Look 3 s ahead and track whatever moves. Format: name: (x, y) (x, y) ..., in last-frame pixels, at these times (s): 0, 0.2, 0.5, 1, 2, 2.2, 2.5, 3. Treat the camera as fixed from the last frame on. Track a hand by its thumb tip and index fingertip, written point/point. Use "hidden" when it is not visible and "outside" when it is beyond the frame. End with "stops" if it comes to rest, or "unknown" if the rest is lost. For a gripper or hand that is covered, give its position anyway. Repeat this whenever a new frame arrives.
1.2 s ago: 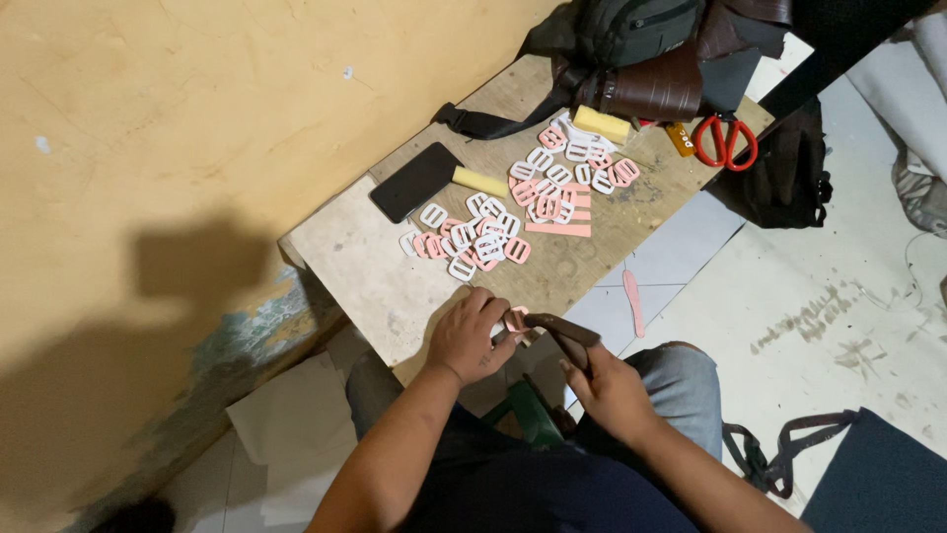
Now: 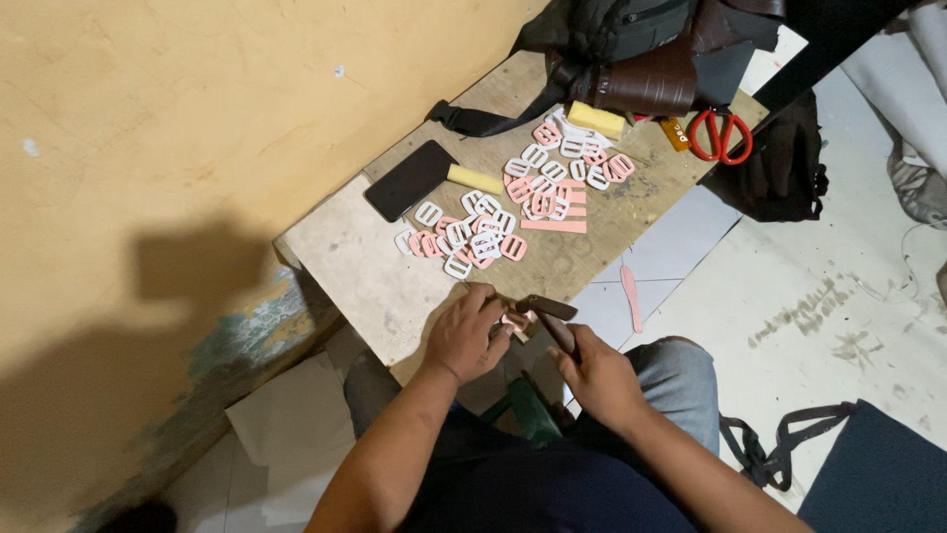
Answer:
wooden-handled hammer: (555, 323) (546, 320) (540, 326) (565, 324) (555, 318) (549, 325) (555, 326) (573, 299)
right hand: (555, 355)/(569, 343) (547, 347)/(561, 334) (545, 355)/(557, 338) (563, 357)/(576, 353) (552, 348)/(566, 336) (552, 356)/(564, 340) (556, 355)/(572, 345) (562, 332)/(569, 338)

